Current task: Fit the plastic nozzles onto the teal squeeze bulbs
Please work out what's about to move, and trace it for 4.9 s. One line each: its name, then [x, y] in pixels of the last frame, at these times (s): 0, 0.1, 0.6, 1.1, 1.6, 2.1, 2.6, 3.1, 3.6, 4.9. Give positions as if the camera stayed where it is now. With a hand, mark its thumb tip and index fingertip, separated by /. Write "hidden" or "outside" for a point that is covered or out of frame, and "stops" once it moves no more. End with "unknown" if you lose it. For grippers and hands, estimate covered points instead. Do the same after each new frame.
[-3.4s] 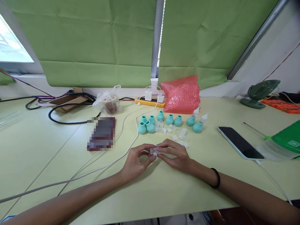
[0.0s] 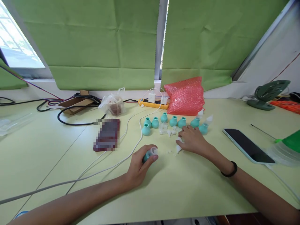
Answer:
teal squeeze bulb: [147, 156] [149, 157] [151, 163] [151, 169] [149, 161] [195, 132] [197, 131] [197, 132] [194, 125] [188, 129]
clear plastic connector: [153, 151] [156, 152] [160, 158] [160, 165] [157, 157] [198, 124] [199, 124] [200, 125] [199, 120] [193, 123]
white nozzle tip: hidden [177, 138] [168, 155] [167, 162] [163, 154] [200, 116] [201, 116] [201, 118] [202, 115] [196, 118]
left hand: [155, 154]/[157, 151] [157, 155]/[159, 150] [162, 163]/[162, 155] [163, 169]/[166, 161] [160, 161]/[159, 151] [156, 155]/[161, 151] [155, 157]/[161, 154] stops
right hand: [177, 138]/[180, 138] [176, 139]/[176, 137] [169, 163]/[167, 158] [168, 170]/[169, 167] [163, 150]/[162, 153] [201, 112]/[204, 123] [203, 113]/[206, 121] [205, 115]/[207, 122] [207, 111]/[211, 122] [196, 113]/[198, 119]

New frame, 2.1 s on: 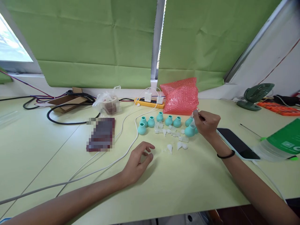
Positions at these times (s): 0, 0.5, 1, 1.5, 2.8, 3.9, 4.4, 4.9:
teal squeeze bulb: [190, 131] [191, 130] [192, 131] [189, 124] [183, 128] stops
clear plastic connector: [193, 124] [194, 123] [195, 125] [194, 119] [188, 122] stops
white nozzle tip: [195, 116] [196, 116] [196, 118] [197, 114] [191, 117] [188, 117] stops
small clear valve: hidden hidden hidden hidden hidden [162, 147] [155, 149] [151, 168]
right hand: [196, 112]/[198, 123] [198, 113]/[200, 120] [200, 115]/[201, 121] [201, 111]/[205, 121] [191, 112]/[193, 119] [164, 150]/[162, 152] [157, 152]/[154, 149] [157, 151]/[154, 151]

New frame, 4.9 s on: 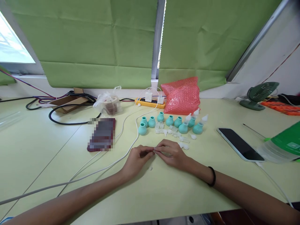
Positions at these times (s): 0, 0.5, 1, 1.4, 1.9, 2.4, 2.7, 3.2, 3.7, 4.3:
clear plastic connector: [158, 131] [158, 131] [157, 142] [157, 153] [156, 151] [157, 154] [156, 153] [156, 153] [155, 151] [152, 153]
small clear valve: [151, 169] hidden hidden hidden hidden [153, 153] [154, 153] [154, 152] hidden hidden
left hand: [152, 152]/[156, 151] [160, 172]/[150, 175] [158, 166]/[150, 168] [152, 156]/[151, 150] [150, 160]/[148, 157] [152, 154]/[155, 155] [154, 154]/[156, 153] [154, 154]/[156, 153] [155, 154]/[158, 152] [158, 158]/[159, 152]
right hand: [158, 152]/[154, 152] [163, 139]/[161, 129] [161, 143]/[158, 142] [162, 156]/[157, 155] [161, 154]/[158, 152] [158, 157]/[156, 152] [157, 157]/[156, 150] [156, 156]/[156, 150] [157, 153]/[158, 151] [158, 156]/[156, 152]

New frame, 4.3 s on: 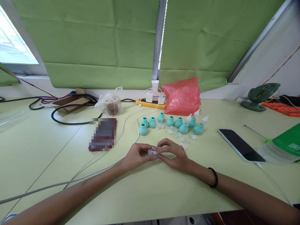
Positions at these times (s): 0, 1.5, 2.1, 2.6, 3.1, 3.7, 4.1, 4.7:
teal squeeze bulb: [143, 130] [143, 130] [143, 130] [145, 131] [166, 156] [168, 158] [168, 160] [169, 164]
clear plastic connector: [152, 153] [152, 151] [147, 146] [141, 143] [151, 150] [157, 156] [157, 160] [158, 166]
left hand: [158, 157]/[159, 152] [157, 157]/[158, 149] [153, 148]/[152, 146] [147, 144]/[147, 138] [155, 155]/[154, 148] [159, 160]/[160, 156] [158, 166]/[162, 160] [160, 171]/[165, 166]
right hand: [159, 156]/[156, 152] [160, 155]/[156, 154] [156, 140]/[154, 128] [148, 132]/[150, 128] [162, 159]/[161, 152] [166, 156]/[163, 155] [164, 164]/[162, 161] [165, 173]/[163, 169]

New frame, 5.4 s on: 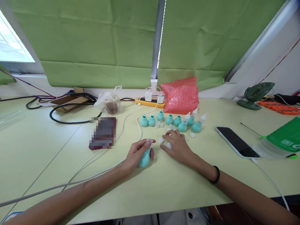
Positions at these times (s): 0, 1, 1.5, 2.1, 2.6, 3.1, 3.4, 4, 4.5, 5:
teal squeeze bulb: [144, 159] [148, 161] [150, 165] [148, 159] [206, 131] [207, 126] stops
clear plastic connector: [148, 144] [156, 156] [157, 160] [155, 154] [212, 123] [212, 120] stops
white nozzle tip: [161, 141] [163, 153] [162, 158] [159, 151] [215, 118] [214, 117] stops
white nozzle tip: hidden hidden hidden hidden [170, 146] [170, 146] [170, 146] [169, 145] [159, 143] [151, 143]
left hand: [151, 141]/[157, 143] [159, 160]/[160, 155] [159, 162]/[160, 160] [160, 161]/[161, 148] [155, 157]/[161, 152] [155, 159]/[162, 157] [154, 161]/[162, 158] [155, 166]/[163, 163] [155, 166]/[164, 157] [156, 166]/[162, 150]
right hand: [162, 143]/[162, 138] [166, 159]/[160, 152] [165, 161]/[160, 158] [163, 148]/[161, 149] [217, 111]/[219, 117] [213, 112]/[216, 115] [221, 108]/[223, 107] [173, 150]/[167, 144] [161, 150]/[157, 141] [175, 138]/[172, 131]

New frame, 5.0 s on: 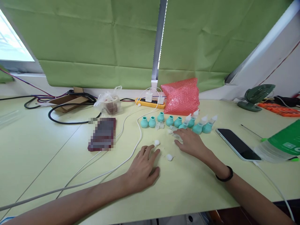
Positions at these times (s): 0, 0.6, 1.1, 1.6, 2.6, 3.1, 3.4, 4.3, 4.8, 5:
clear plastic connector: [173, 129] [166, 136] [157, 156] [156, 160] [160, 160] [158, 159] [159, 159] [159, 155] stops
left hand: [157, 168]/[162, 152] [159, 168]/[164, 154] [157, 159]/[157, 156] [156, 163]/[156, 160] [159, 163]/[160, 160] [159, 162]/[159, 161] [159, 162]/[159, 161] [157, 158]/[157, 154] [160, 160]/[159, 154] [160, 162]/[158, 155]
right hand: [175, 140]/[172, 133] [167, 142]/[163, 137] [175, 157]/[170, 145] [172, 143]/[167, 138] [159, 157]/[157, 157] [162, 159]/[157, 159] [164, 158]/[158, 158] [161, 159]/[157, 152] stops

